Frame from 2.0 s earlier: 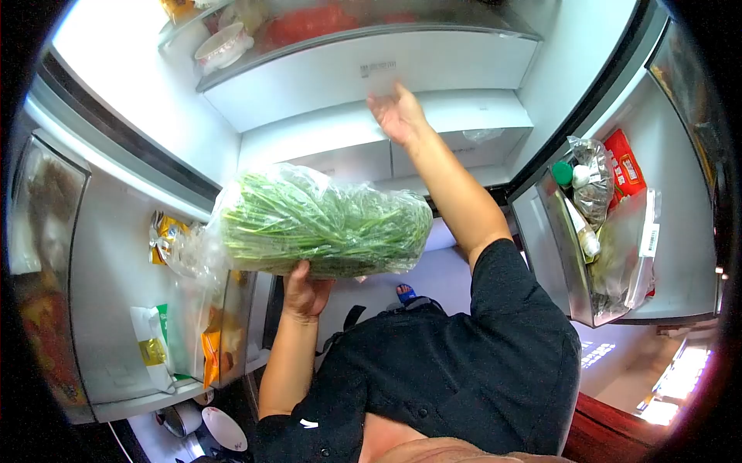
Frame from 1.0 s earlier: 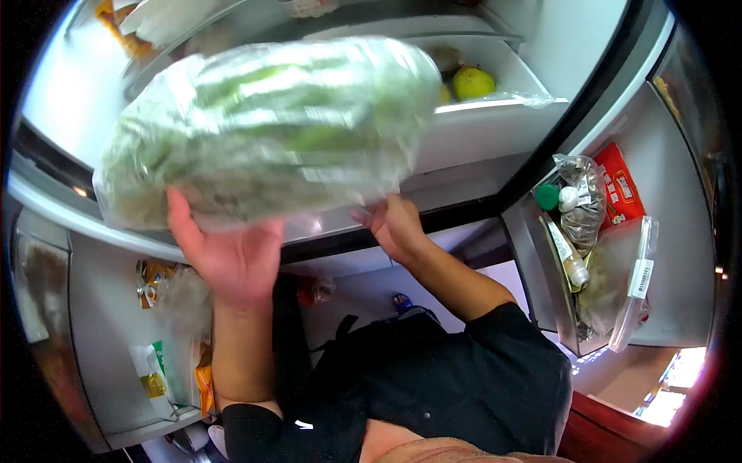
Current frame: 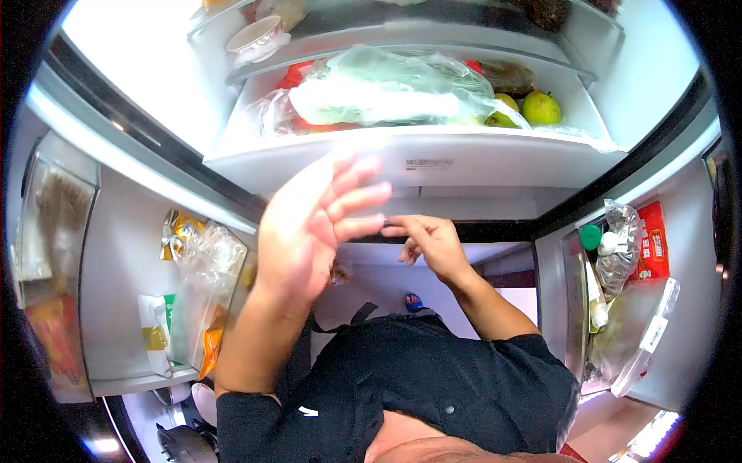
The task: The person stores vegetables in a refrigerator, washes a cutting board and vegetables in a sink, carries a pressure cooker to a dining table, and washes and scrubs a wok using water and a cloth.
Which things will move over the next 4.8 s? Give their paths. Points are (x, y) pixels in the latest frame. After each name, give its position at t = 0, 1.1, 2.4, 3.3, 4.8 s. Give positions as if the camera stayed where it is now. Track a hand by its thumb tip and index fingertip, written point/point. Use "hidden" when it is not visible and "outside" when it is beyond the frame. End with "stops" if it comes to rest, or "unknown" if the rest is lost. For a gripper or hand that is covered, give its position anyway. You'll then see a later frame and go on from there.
plastic bag of green vegetables: (392, 90) (258, 182) (249, 199) (302, 210) hidden
wide white refrigerator drawer: (415, 156) (415, 156) (415, 156) (338, 291) (410, 104)
left hand: (318, 170)/(350, 153) (225, 389)/(225, 378) (228, 389)/(230, 379) (241, 395)/(245, 383) (180, 427)/(179, 421)
right hand: (407, 220)/(392, 223) (282, 231)/(288, 207) (240, 263)/(297, 223) (349, 279)/(378, 226) (276, 331)/(270, 316)

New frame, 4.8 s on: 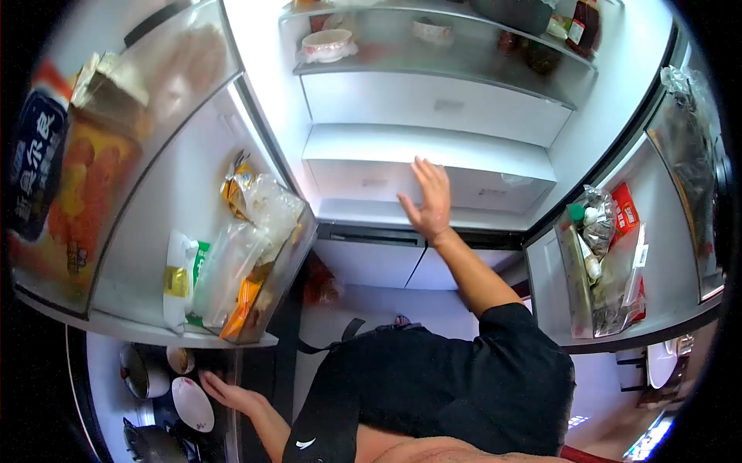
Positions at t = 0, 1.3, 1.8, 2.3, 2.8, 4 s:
left-hinged refrigerator door: (151, 197) (259, 416) outside (369, 462) (258, 430) (284, 307)
right-hinged refrigerator door: (655, 231) (655, 231) (655, 231) (631, 379) (607, 436) (520, 443)
left hand: (204, 375)/(199, 372) (291, 456)/(271, 441) outside outside outside (209, 410)/(217, 410)
right hand: (401, 194)/(413, 165) (498, 417)/(506, 410) (507, 435)/(517, 429) (527, 438)/(542, 429) outside (417, 424)/(397, 402)

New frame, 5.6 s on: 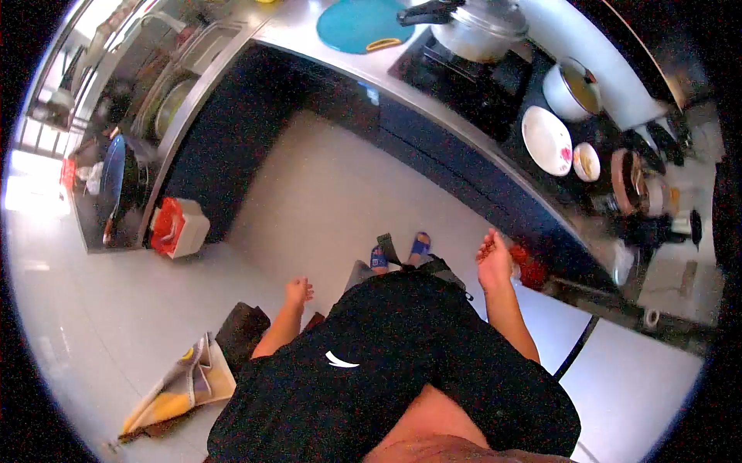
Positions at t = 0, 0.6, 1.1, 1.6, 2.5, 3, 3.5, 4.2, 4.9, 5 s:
round teal cutting board: (364, 24) (364, 24) (364, 24) outside outside (174, 27) (183, 5) outside outside outside
left hand: (308, 277)/(310, 281) (252, 245)/(258, 249) (243, 243)/(245, 245) (232, 189)/(238, 193) (369, 40)/(380, 48) (221, 52)/(237, 47) (197, 42)/(220, 45) (206, 5)/(198, 6) (225, 8)/(227, 3) (226, 7)/(227, 3)
right hand: (500, 234)/(493, 231) (390, 128)/(385, 131) (398, 52)/(403, 46) (422, 65)/(430, 53) (400, 82)/(393, 68) (281, 43)/(292, 31) (252, 3)/(257, 4) outside outside outside

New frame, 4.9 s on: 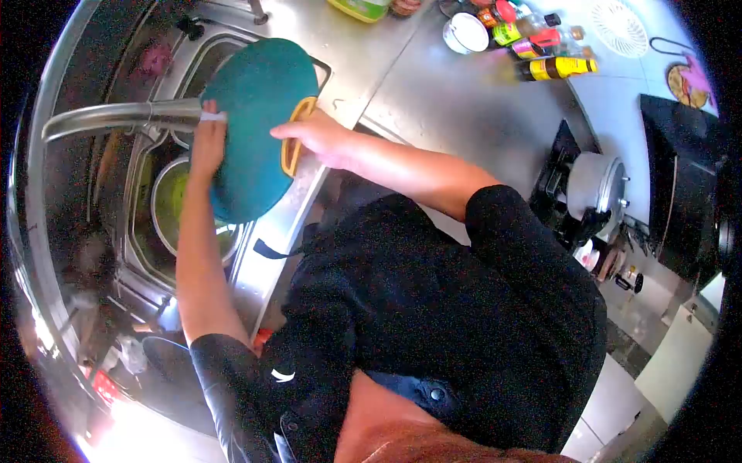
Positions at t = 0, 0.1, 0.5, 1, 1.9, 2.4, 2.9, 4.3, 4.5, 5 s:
round teal cutting board: (260, 127) (259, 131) (273, 130) (263, 118) (250, 150) (245, 150) (280, 139) (276, 100) (273, 100) (295, 78)
curved steel faucet: (122, 115) (122, 115) (122, 115) (122, 115) (122, 115) (122, 115) (122, 115) (122, 115) (123, 115) (118, 129)
left hand: (227, 117)/(220, 99) (224, 111)/(215, 96) (259, 111)/(249, 84) (274, 147)/(269, 110) (220, 214)/(222, 198) (242, 200)/(232, 186) (240, 200)/(239, 183) (173, 130)/(185, 122) (167, 121)/(176, 117) (167, 143)/(175, 134)
right hand: (273, 129)/(275, 130) (272, 133)/(273, 131) (301, 135)/(301, 125) (303, 118)/(302, 110) (286, 92)/(289, 86) (232, 156)/(216, 134) (218, 130)/(217, 104) (304, 100)/(301, 93) (303, 113)/(306, 111) (346, 103)/(341, 90)

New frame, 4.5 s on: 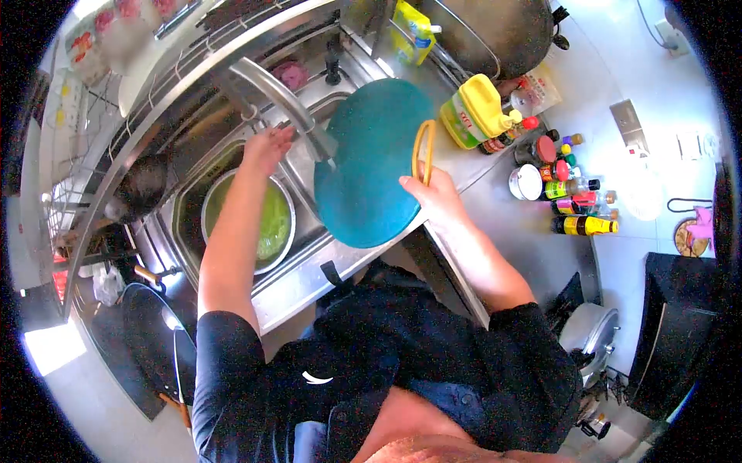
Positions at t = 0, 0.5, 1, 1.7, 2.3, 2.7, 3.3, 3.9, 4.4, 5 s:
round teal cutting board: (374, 162) (402, 155) (476, 60) (434, 45) (443, 47) (412, 62) stops
left hand: (273, 127)/(281, 129) (266, 144)/(275, 141) (257, 252)/(262, 242) (252, 296)/(254, 286) (258, 300)/(262, 292) (259, 312)/(264, 301) (260, 298)/(251, 287) (281, 338)/(279, 331) (281, 348)/(280, 340) (256, 343)/(256, 335)
right hand: (402, 180)/(403, 181) (439, 185)/(436, 176) (520, 74)/(517, 68) (469, 16)/(468, 13) (497, 34)/(511, 24) (514, 70)/(514, 61) (401, 233)/(399, 218) (429, 328)/(429, 324) (440, 346)/(442, 343) (434, 349)/(435, 347)

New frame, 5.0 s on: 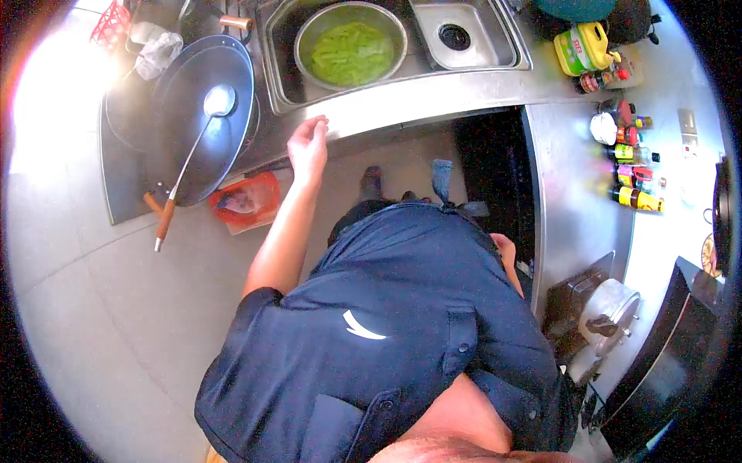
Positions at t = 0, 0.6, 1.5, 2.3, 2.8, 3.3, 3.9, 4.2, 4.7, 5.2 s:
left hand: (320, 124)/(322, 118) (289, 163)/(290, 158) (324, 278)/(329, 278) (316, 259)/(320, 260) (314, 258)/(319, 258) (319, 263)/(324, 263) (316, 259)/(320, 258) stops
right hand: (492, 235)/(490, 235) (443, 97)/(442, 95) (318, 52)/(323, 26) (366, 61)/(346, 29) (342, 40)/(348, 22) (332, 58)/(329, 34) (365, 60)/(351, 34) (357, 40)/(353, 24) (326, 55)/(320, 30) (356, 46)/(349, 23)

